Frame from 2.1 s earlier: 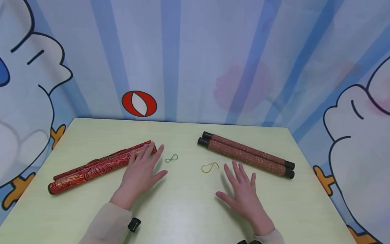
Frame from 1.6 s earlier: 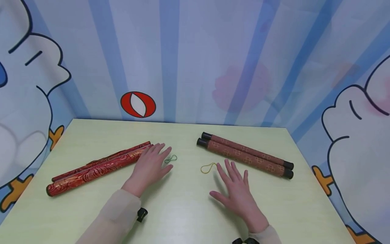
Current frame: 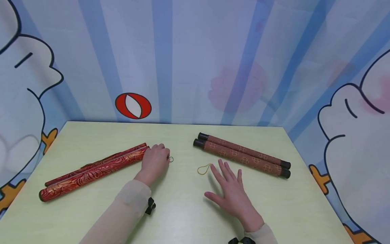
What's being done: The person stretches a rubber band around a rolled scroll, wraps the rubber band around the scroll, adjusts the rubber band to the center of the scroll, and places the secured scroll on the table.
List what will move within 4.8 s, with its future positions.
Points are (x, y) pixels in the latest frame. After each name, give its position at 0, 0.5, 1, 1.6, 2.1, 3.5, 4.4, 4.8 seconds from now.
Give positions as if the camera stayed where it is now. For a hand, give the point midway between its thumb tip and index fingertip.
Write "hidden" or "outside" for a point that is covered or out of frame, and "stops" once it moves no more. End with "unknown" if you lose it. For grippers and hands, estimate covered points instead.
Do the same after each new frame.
green rubber band: (171, 159) (178, 155) (187, 154) (191, 155) (191, 157) (189, 160) (194, 157) (195, 156)
left hand: (170, 156) (177, 152) (186, 151) (190, 153) (187, 155) (188, 162) (192, 162) (192, 162)
right hand: (207, 174) (203, 167) (194, 156) (192, 153) (194, 153) (194, 149) (195, 149) (191, 146)

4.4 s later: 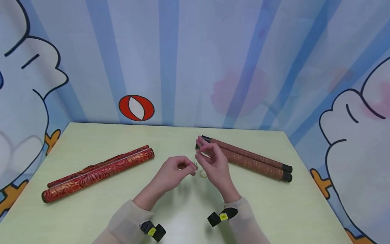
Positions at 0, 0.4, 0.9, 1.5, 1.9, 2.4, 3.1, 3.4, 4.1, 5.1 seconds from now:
green rubber band: (197, 159) (198, 159) (197, 153) (200, 158) (201, 160) (202, 161) (203, 163) (202, 164) (201, 166) (199, 167)
left hand: (195, 165) (195, 164) (195, 159) (175, 161) (141, 163) (130, 165) (127, 159) (127, 158) (123, 156) (124, 160)
right hand: (198, 151) (194, 148) (194, 147) (195, 152) (196, 154) (196, 156) (197, 158) (196, 159) (196, 160) (193, 162)

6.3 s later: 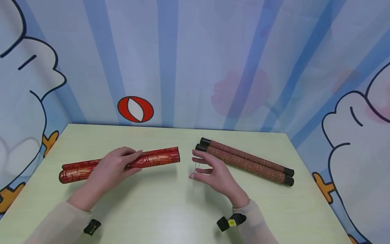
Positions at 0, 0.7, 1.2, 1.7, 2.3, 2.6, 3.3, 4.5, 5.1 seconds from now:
red and gold rolled scroll: (120, 165) (131, 165) (133, 165) (136, 164) (135, 162) (134, 159) (136, 164) (141, 168) (141, 171)
green rubber band: (197, 165) (192, 160) (189, 162) (189, 161) (188, 152) (186, 147) (186, 145) (183, 146) (186, 142)
left hand: (146, 158) (158, 161) (158, 162) (158, 161) (157, 156) (155, 151) (157, 154) (159, 155) (161, 156)
right hand: (191, 160) (186, 156) (186, 159) (186, 160) (188, 160) (186, 163) (185, 157) (192, 148) (195, 147)

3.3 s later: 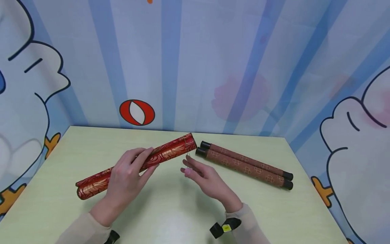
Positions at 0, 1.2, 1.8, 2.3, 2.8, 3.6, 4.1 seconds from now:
red and gold rolled scroll: (138, 165) (142, 169) (142, 173) (139, 178) (136, 179) stops
green rubber band: (186, 148) (184, 148) (187, 144) (188, 151) (186, 154) (189, 157) (190, 159)
left hand: (158, 156) (160, 157) (162, 159) (161, 163) (160, 165) (158, 166) (158, 167)
right hand: (186, 159) (192, 151) (195, 150) (192, 150) (188, 154) (185, 157) (185, 160)

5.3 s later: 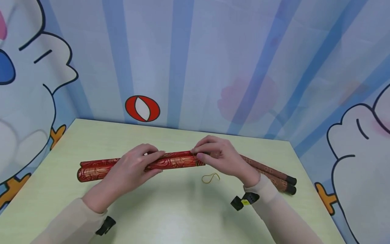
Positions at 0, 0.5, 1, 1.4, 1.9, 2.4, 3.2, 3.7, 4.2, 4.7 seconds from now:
red and gold rolled scroll: (141, 165) (145, 159) (148, 157) (148, 157) (149, 156) (149, 156) (152, 156) (159, 154) stops
green rubber band: (196, 159) (201, 158) (203, 159) (202, 159) (201, 159) (202, 158) (202, 158) (207, 156) (210, 155) (211, 154)
left hand: (166, 160) (170, 158) (173, 156) (173, 157) (175, 156) (175, 156) (176, 156) (166, 153) (160, 150) (160, 149)
right hand: (195, 153) (198, 154) (201, 159) (198, 159) (195, 160) (199, 159) (198, 157) (204, 155) stops

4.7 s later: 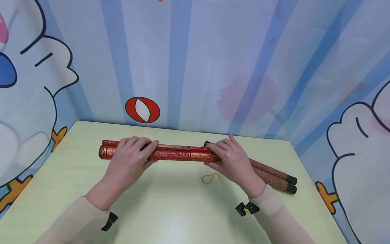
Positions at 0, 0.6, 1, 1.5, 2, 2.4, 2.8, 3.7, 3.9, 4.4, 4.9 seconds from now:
red and gold rolled scroll: (160, 152) (165, 152) (169, 149) stops
left hand: (160, 150) (165, 149) (169, 145) (168, 143) (165, 141) (168, 144) stops
right hand: (205, 153) (207, 152) (213, 152) (211, 151) (206, 146) (209, 148) (211, 148) (210, 150) (208, 150) (213, 148) (208, 150)

